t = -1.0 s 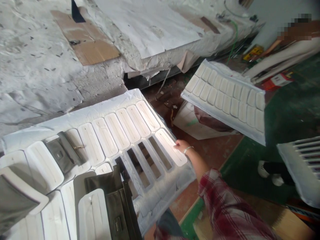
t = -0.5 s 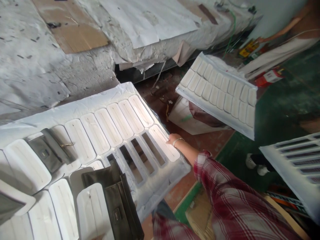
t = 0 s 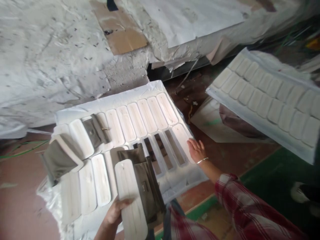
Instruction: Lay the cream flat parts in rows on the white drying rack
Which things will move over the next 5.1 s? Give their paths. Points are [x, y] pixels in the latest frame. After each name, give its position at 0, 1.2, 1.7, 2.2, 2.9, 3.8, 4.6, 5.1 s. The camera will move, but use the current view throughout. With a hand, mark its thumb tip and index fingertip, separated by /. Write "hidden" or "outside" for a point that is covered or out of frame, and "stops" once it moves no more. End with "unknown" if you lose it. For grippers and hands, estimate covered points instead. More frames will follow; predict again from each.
cream flat part with olive pouch: [131, 197] [150, 160] [180, 151] [185, 145] [171, 142] [170, 145] [171, 141] [171, 141]
cream flat part with olive pouch: [131, 157] hidden [115, 171] [113, 173] [115, 173] [112, 177] [118, 176] [124, 174]
cream flat part with olive pouch: hidden hidden [136, 203] [134, 204] [136, 203] [133, 208] [131, 214] [131, 206]
right hand: [191, 148]/[187, 143] [165, 180]/[165, 158] [192, 157]/[180, 148] [198, 152]/[188, 145] [173, 157]/[177, 145] [172, 154]/[177, 146] [184, 163]/[179, 158] [119, 189]/[122, 175]

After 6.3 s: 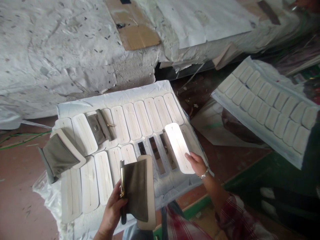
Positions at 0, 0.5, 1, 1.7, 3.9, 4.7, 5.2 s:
cream flat part with olive pouch: [179, 148] [171, 152] [172, 151] [171, 146] [174, 153] [165, 144] [165, 144]
cream flat part with olive pouch: [139, 192] [152, 196] [163, 197] [162, 180] [154, 181] [149, 188] [170, 180]
left hand: [127, 197]/[123, 180] [139, 185]/[141, 180] [165, 189]/[167, 187] [172, 173]/[172, 160] [163, 138]/[163, 134] [143, 181]/[144, 178] [157, 167]/[156, 166]
right hand: [186, 155]/[192, 161] [174, 157]/[180, 162] [176, 158]/[183, 162] [173, 158]/[181, 162] [179, 168]/[183, 172] [175, 163]/[169, 152] [172, 177]/[167, 170]

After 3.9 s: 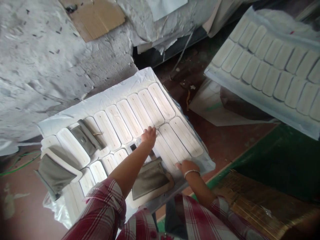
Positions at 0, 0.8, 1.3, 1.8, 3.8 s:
cream flat part with olive pouch: [166, 152] [140, 158] stops
cream flat part with olive pouch: [151, 181] [143, 193] [163, 182] [162, 163] [148, 160]
left hand: [154, 136]/[154, 131] [135, 188]/[137, 184] [149, 170]/[149, 167] [152, 162]/[152, 166] [150, 152]/[146, 143]
right hand: [176, 163]/[180, 166] [170, 160]/[163, 149] [160, 183]/[158, 173] [161, 165]/[157, 164] [157, 162]/[156, 156]

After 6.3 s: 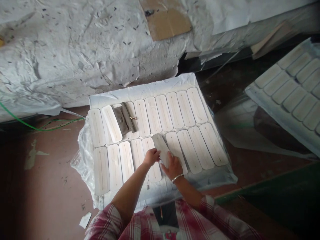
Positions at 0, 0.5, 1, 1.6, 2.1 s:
right hand: [162, 164]/[169, 152] [174, 163]/[174, 163] [173, 161]/[172, 160] [172, 170]/[172, 171] [172, 168]/[172, 171]

